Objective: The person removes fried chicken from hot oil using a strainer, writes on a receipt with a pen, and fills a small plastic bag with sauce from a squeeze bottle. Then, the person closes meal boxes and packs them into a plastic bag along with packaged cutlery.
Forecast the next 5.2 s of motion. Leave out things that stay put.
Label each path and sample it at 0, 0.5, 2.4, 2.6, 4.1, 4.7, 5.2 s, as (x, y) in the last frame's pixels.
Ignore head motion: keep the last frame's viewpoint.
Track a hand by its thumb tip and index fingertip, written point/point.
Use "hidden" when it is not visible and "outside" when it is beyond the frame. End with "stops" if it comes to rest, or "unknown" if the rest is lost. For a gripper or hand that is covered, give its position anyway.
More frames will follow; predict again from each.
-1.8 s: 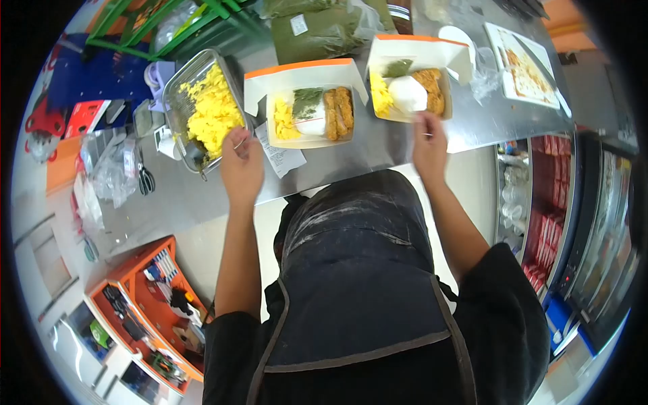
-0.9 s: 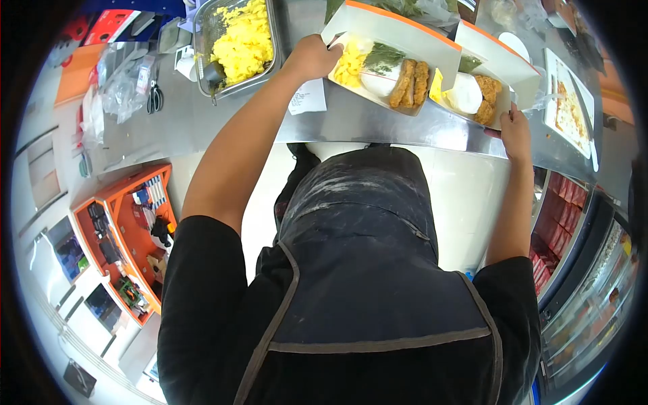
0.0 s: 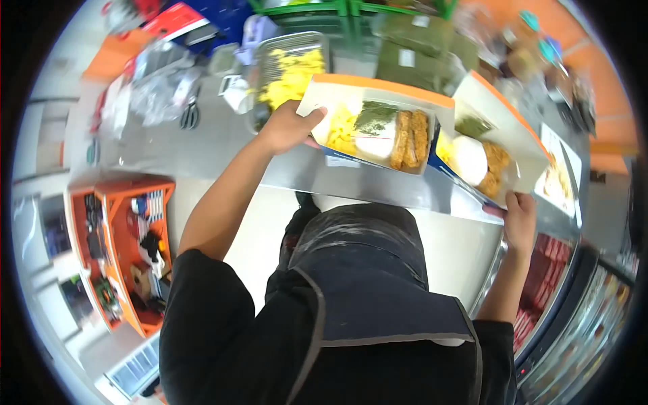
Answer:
orange-rimmed meal box with rice and chicken: (377, 128) (193, 161) hidden hidden hidden hidden hidden
orange-rimmed meal box with rice and chicken: (484, 152) (261, 150) hidden hidden hidden hidden hidden
left hand: (329, 111)/(321, 112) (174, 160)/(181, 160) (445, 355)/(444, 354) outside (482, 402)/(481, 402) (542, 359)/(542, 355) (566, 329)/(564, 327)
right hand: (508, 190)/(498, 183) (317, 182)/(311, 173) outside (343, 402)/(342, 399) (512, 403)/(512, 402) (559, 366)/(559, 364) (605, 311)/(606, 307)

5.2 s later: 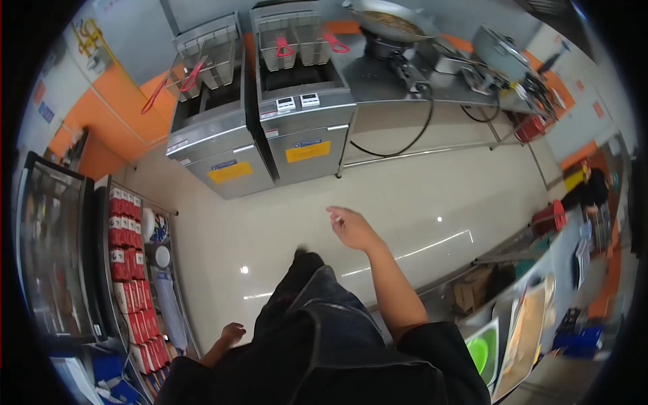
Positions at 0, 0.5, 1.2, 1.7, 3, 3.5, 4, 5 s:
left hand: (245, 328)/(243, 324) (318, 112)/(301, 105) (321, 119)/(314, 115) (368, 141)/(363, 142) (319, 102)/(300, 97) (318, 101)/(298, 97) (318, 101)/(299, 98) (324, 111)/(306, 106)
right hand: (337, 223)/(331, 211) (441, 238)/(441, 240) (446, 132)/(445, 133) (472, 63)/(474, 60) (426, 87)/(427, 84) stops

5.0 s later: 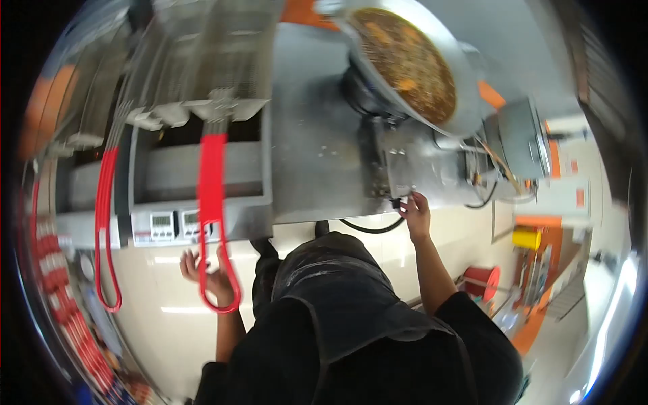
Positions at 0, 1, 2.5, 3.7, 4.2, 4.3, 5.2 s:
large wire strainer with wooden handle: (488, 152) (488, 152) (528, 159) (478, 95) (471, 107) (474, 112) (473, 114)
small metal mesh strainer: (475, 117) (475, 117) (535, 128) (398, 8) (395, 1) outside (413, 8)
left hand: (218, 248)/(190, 248) (393, 201)/(383, 202) (530, 156)/(529, 167) (407, 55)/(414, 59) (414, 41)/(417, 46) (422, 38)/(423, 44) (436, 48)/(432, 56)
right hand: (412, 195)/(414, 191) (389, 214)/(385, 213) (525, 205)/(528, 203) (495, 140)/(490, 139) (497, 149)/(492, 150) (501, 147)/(495, 149) (506, 144)/(499, 146)

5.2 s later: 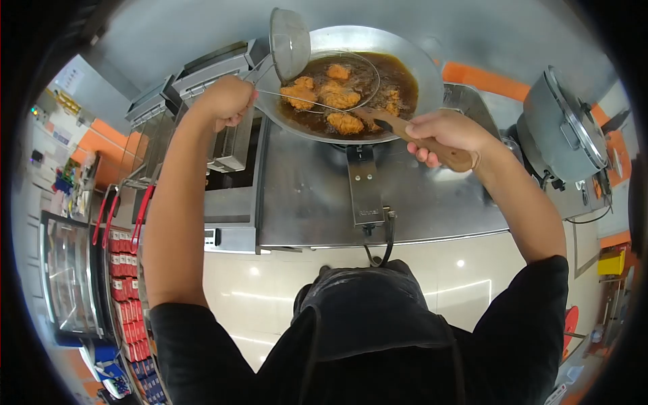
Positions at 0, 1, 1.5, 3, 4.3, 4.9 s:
large wire strainer with wooden handle: (367, 111) (426, 88) (428, 85) (465, 79) (450, 49) (452, 47)
small metal mesh strainer: (287, 51) (308, 89) (320, 97) (357, 82) (387, 75) (370, 80)
batch of fried chicken pieces: (324, 89) (383, 67) (383, 57) (414, 43) (392, 21) (393, 21)
single fried chicken piece: hidden hidden hidden hidden (389, 73) (375, 71)
left hand: (252, 89)/(252, 97) (258, 148)/(254, 171) (243, 135)/(226, 162) (380, 114)/(371, 119) (408, 100)/(407, 92) (400, 75)/(397, 67)
right hand: (413, 123)/(411, 131) (493, 119)/(480, 113) (488, 116)/(474, 111) (515, 118)/(503, 115) (510, 92)/(497, 93) (517, 94)/(502, 94)

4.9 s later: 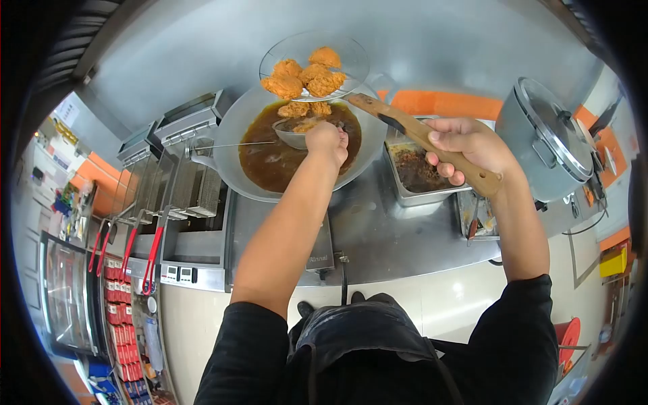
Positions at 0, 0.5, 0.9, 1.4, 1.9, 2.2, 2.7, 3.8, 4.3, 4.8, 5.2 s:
large wire strainer with wooden handle: (349, 97) (356, 92) (356, 97) (347, 125) (313, 151) (326, 146) (333, 145) (306, 128) (318, 122) (329, 116) (308, 146)
small metal mesh strainer: (302, 135) (290, 122) (273, 130) (216, 118) (270, 75) (225, 91) (240, 113) (300, 130) (310, 134) (210, 124) (235, 77)
batch of fried chicken pieces: (305, 76) (311, 69) (315, 73) (309, 97) (287, 122) (289, 118) (301, 112) (275, 95) (283, 90) (292, 86) (275, 122)
single fried chicken piece: (306, 126) (291, 118) (277, 127) (220, 117) (306, 100) (329, 115) (350, 114) (309, 101) (318, 95) (327, 89) (308, 121)
pair of fried chicken pieces: (304, 108) (304, 108) (304, 108) hidden hidden hidden hidden (333, 127) (331, 127) (231, 109) (254, 70)
left hand: (331, 125)/(328, 118) (315, 128)/(311, 120) (293, 147)/(293, 138) (223, 141)/(229, 136) (255, 110)/(251, 114) (217, 108)/(222, 110) (237, 152)/(238, 154) (324, 158)/(329, 156) (317, 162)/(321, 156) (218, 147)/(220, 141) (232, 116)/(235, 112)
right hand: (433, 133)/(419, 135) (439, 133)/(423, 126) (442, 146)/(430, 137) (420, 173)/(411, 163) (389, 198)/(379, 193) (420, 202)/(413, 185) (437, 216)/(434, 197) (394, 194)/(391, 181) unknown

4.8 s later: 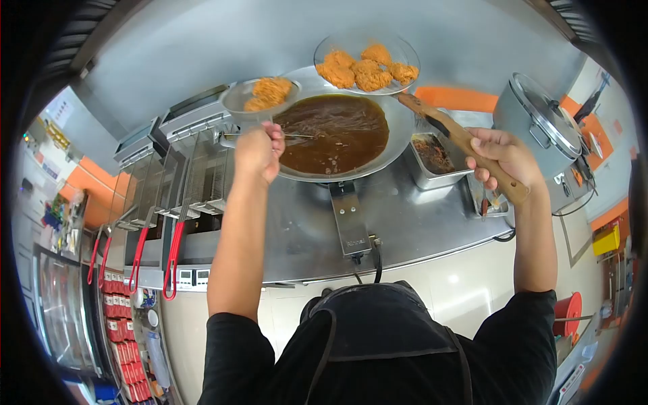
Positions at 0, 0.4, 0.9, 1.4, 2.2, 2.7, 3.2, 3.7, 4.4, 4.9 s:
large wire strainer with wooden handle: (400, 96) (379, 121) (365, 134) (404, 124) (492, 163) (462, 165) (448, 171) (419, 199) hidden hidden
small metal mesh strainer: (260, 100) (289, 57) (307, 79) (260, 82) (314, 110) (330, 109) (169, 117) hidden hidden hidden
batch of fried chicken pieces: (356, 69) (338, 101) (329, 111) (352, 95) (472, 136) (445, 134) (432, 140) (401, 180) hidden hidden
single fried chicken piece: (403, 73) (383, 98) (392, 100) (400, 102) (494, 149) hidden hidden hidden hidden hidden
pair of fried chicken pieces: (267, 93) (296, 56) hidden hidden hidden hidden hidden hidden hidden hidden
left hand: (268, 125)/(270, 119) (285, 95)/(284, 92) (307, 123)/(296, 117) (262, 118)/(257, 116) (309, 134)/(314, 135) (317, 150)/(320, 146) (164, 162)/(174, 156) (138, 216)/(140, 214) outside outside
right hand: (475, 135)/(461, 130) (452, 155)/(438, 152) (451, 162)/(439, 152) (498, 166)/(483, 157) (526, 209)/(518, 202) (489, 212)/(481, 205) (497, 229)/(482, 230) (364, 305)/(359, 308) (199, 325)/(197, 323) outside

